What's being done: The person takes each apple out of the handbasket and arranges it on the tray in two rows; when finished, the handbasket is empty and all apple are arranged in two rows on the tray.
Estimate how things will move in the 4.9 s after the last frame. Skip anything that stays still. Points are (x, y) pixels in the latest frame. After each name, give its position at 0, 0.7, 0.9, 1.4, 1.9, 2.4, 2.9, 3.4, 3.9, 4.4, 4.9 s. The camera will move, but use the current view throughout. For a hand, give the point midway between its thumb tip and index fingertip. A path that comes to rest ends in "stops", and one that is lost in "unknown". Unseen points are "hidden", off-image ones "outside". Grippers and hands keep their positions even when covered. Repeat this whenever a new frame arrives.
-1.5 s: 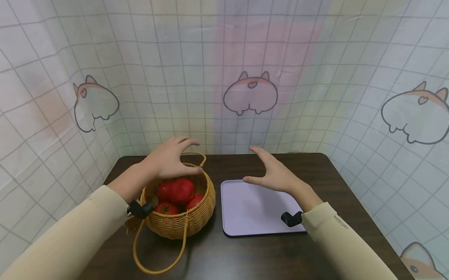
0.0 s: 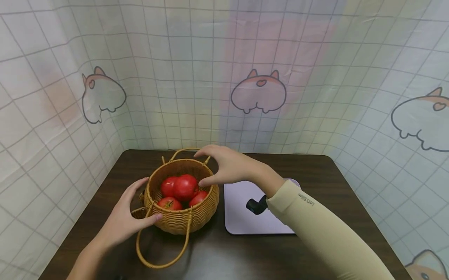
red apple: (186, 187) (186, 187) (186, 187) (186, 188) (185, 188) (179, 183) (185, 175) (208, 162) (235, 170) (243, 181) (244, 184)
right hand: (197, 169) (180, 177) (178, 178) (181, 185) (182, 187) (177, 181) (182, 173) (207, 158) (233, 166) (240, 177) (241, 180)

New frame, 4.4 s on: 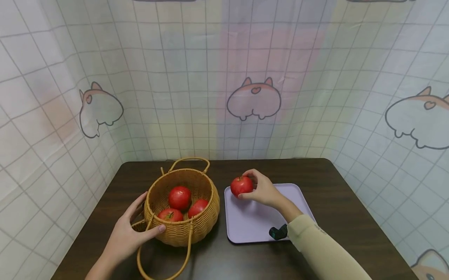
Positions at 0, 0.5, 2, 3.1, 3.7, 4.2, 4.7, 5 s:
red apple: (180, 198) (180, 198) (180, 198) (180, 198) (180, 198) (180, 198) (180, 198) (168, 196)
right hand: (239, 184) (241, 187) (243, 167) (195, 167) (178, 181) (175, 191) (174, 188) (174, 192)

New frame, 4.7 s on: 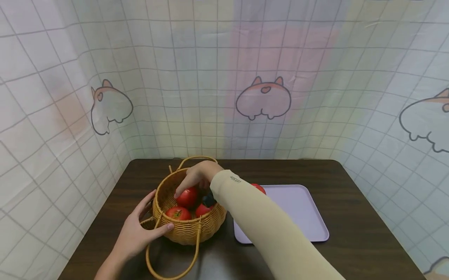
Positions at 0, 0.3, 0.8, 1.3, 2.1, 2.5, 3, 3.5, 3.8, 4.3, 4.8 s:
red apple: (187, 197) (187, 197) (188, 197) (189, 196) (189, 190) (193, 183) (199, 179) (217, 173) (235, 168) (259, 172) (276, 179)
right hand: (183, 187) (182, 191) (183, 193) (185, 193) (187, 188) (191, 182) (197, 177) (215, 170) (234, 165) (258, 168) (275, 174)

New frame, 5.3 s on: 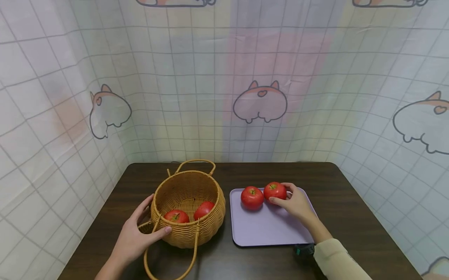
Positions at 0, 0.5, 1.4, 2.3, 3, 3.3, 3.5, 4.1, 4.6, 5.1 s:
right hand: (273, 189) (274, 190) (272, 173) (231, 154) (194, 172) (185, 180) (181, 185) (175, 199) (173, 210) (175, 217)

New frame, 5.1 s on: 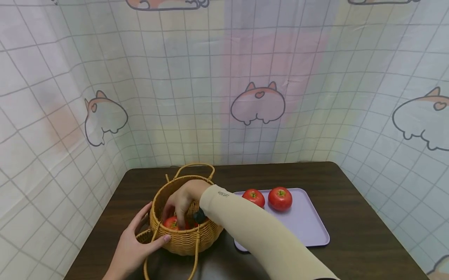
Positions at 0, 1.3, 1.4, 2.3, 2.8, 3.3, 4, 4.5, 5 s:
red apple: (175, 224) (170, 213) (172, 211) (178, 197) (194, 191) (222, 197) (249, 219) (255, 229) (255, 231)
right hand: (174, 223) (169, 209) (170, 206) (177, 192) (193, 187) (219, 193) (244, 213) (249, 223) (250, 226)

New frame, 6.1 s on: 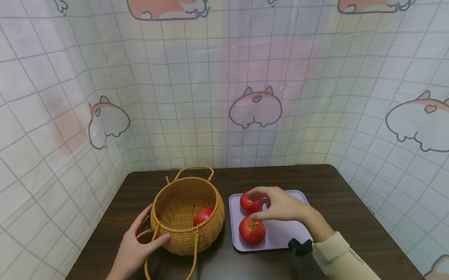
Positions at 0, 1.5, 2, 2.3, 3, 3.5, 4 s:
red apple: (204, 217) (204, 217) (204, 217) (204, 217) (204, 217) (202, 221) (193, 218)
right hand: (246, 204) (194, 190) (183, 195) (182, 201) (193, 214) (202, 213) (191, 215)

